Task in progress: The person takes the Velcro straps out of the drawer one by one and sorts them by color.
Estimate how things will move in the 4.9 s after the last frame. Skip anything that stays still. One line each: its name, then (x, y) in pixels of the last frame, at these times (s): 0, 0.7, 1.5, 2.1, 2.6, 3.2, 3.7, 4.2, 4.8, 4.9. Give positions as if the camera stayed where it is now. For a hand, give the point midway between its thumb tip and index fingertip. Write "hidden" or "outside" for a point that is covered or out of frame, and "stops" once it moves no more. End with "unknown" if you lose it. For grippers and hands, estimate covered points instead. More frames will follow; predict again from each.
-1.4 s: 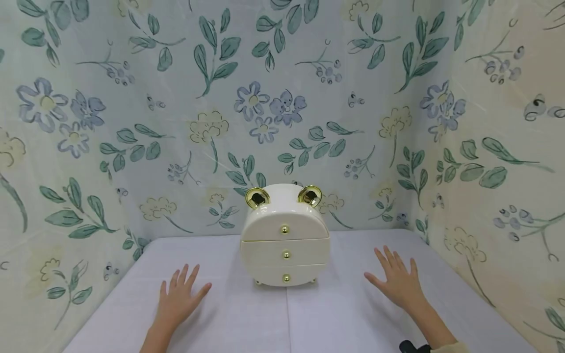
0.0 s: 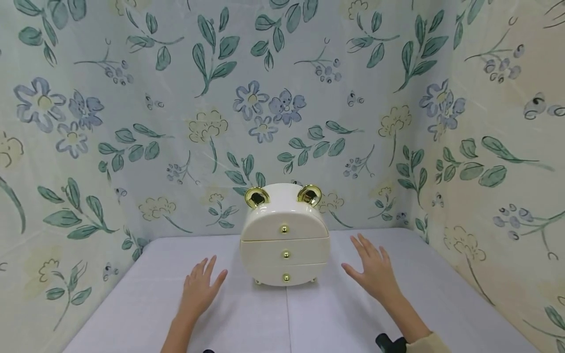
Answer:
left hand: (223, 265) (229, 260) (234, 257) (238, 256) (241, 255) (244, 251) stops
right hand: (353, 253) (344, 247) (332, 241) (321, 239) (313, 240) (302, 242) (298, 242) stops

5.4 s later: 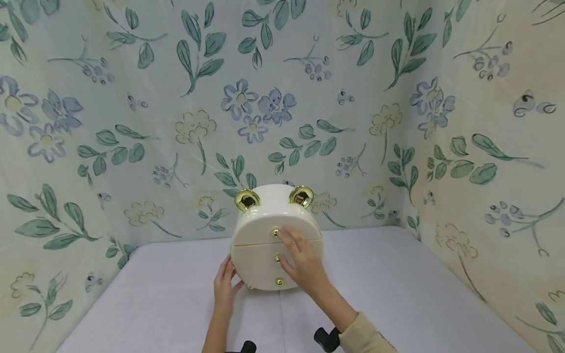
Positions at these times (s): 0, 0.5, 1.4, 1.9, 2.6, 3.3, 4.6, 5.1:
cream top drawer with gold knob: (275, 229) (275, 229) (275, 229) (275, 230) (276, 232) (277, 238) (280, 250) (280, 253)
right hand: (284, 246) (280, 247) (275, 239) (275, 234) (277, 236) (279, 245) (279, 264) (280, 270)

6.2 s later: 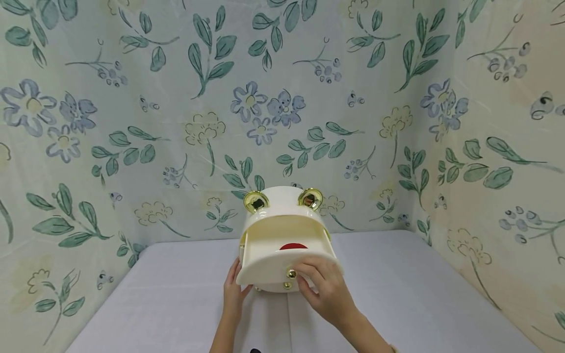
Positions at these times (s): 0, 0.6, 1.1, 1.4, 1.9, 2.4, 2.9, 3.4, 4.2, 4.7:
red Velcro strap roll: (293, 247) (293, 247) (293, 247) (293, 247) (293, 247) (293, 247) (292, 246) (291, 245) (293, 242) (301, 238)
right hand: (301, 272) (302, 240) (297, 233) (295, 232) (294, 238) (292, 246) (291, 254) (290, 255) (294, 247) (303, 244)

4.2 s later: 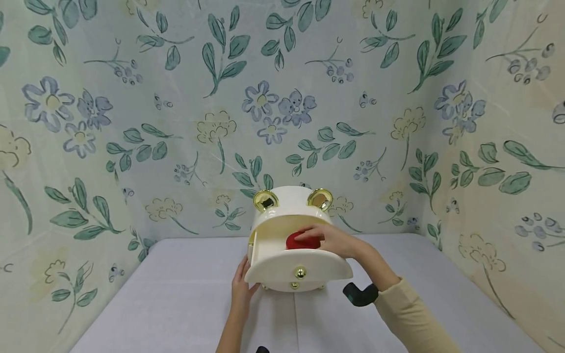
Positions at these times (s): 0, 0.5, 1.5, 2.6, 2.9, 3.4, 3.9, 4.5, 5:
red Velcro strap roll: (303, 242) (312, 238) (335, 236) (378, 240) (386, 244) (396, 248) (394, 252) (400, 255) (400, 264)
right hand: (303, 247) (312, 245) (337, 241) (381, 244) (388, 248) (399, 252) (396, 255) (401, 257) (401, 264)

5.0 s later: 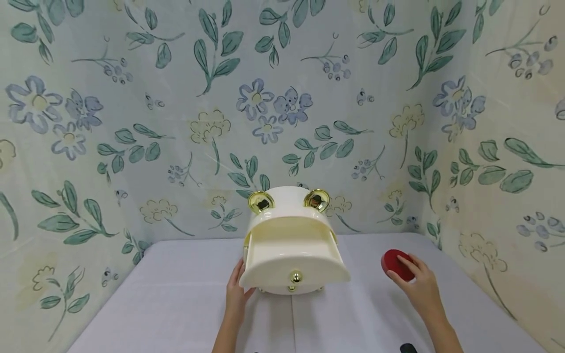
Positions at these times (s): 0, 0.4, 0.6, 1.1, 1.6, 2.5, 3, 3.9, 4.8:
red Velcro strap roll: (399, 266) (398, 272) (398, 275) (399, 283) (398, 285) (399, 290) stops
right hand: (400, 265) (398, 272) (399, 274) (400, 283) (400, 285) (399, 289) (398, 287) (396, 267) (386, 251)

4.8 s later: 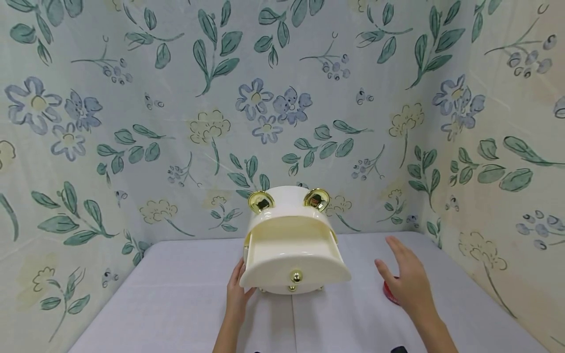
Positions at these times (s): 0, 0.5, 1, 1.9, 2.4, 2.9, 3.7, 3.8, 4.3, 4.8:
cream top drawer with gold knob: (295, 257) (295, 257) (295, 257) (293, 257) (293, 253) (292, 240) (290, 233) stops
right hand: (386, 250) (364, 255) (336, 274) (311, 289) (310, 282) (304, 260) (301, 249) (301, 249) (295, 264) (294, 269)

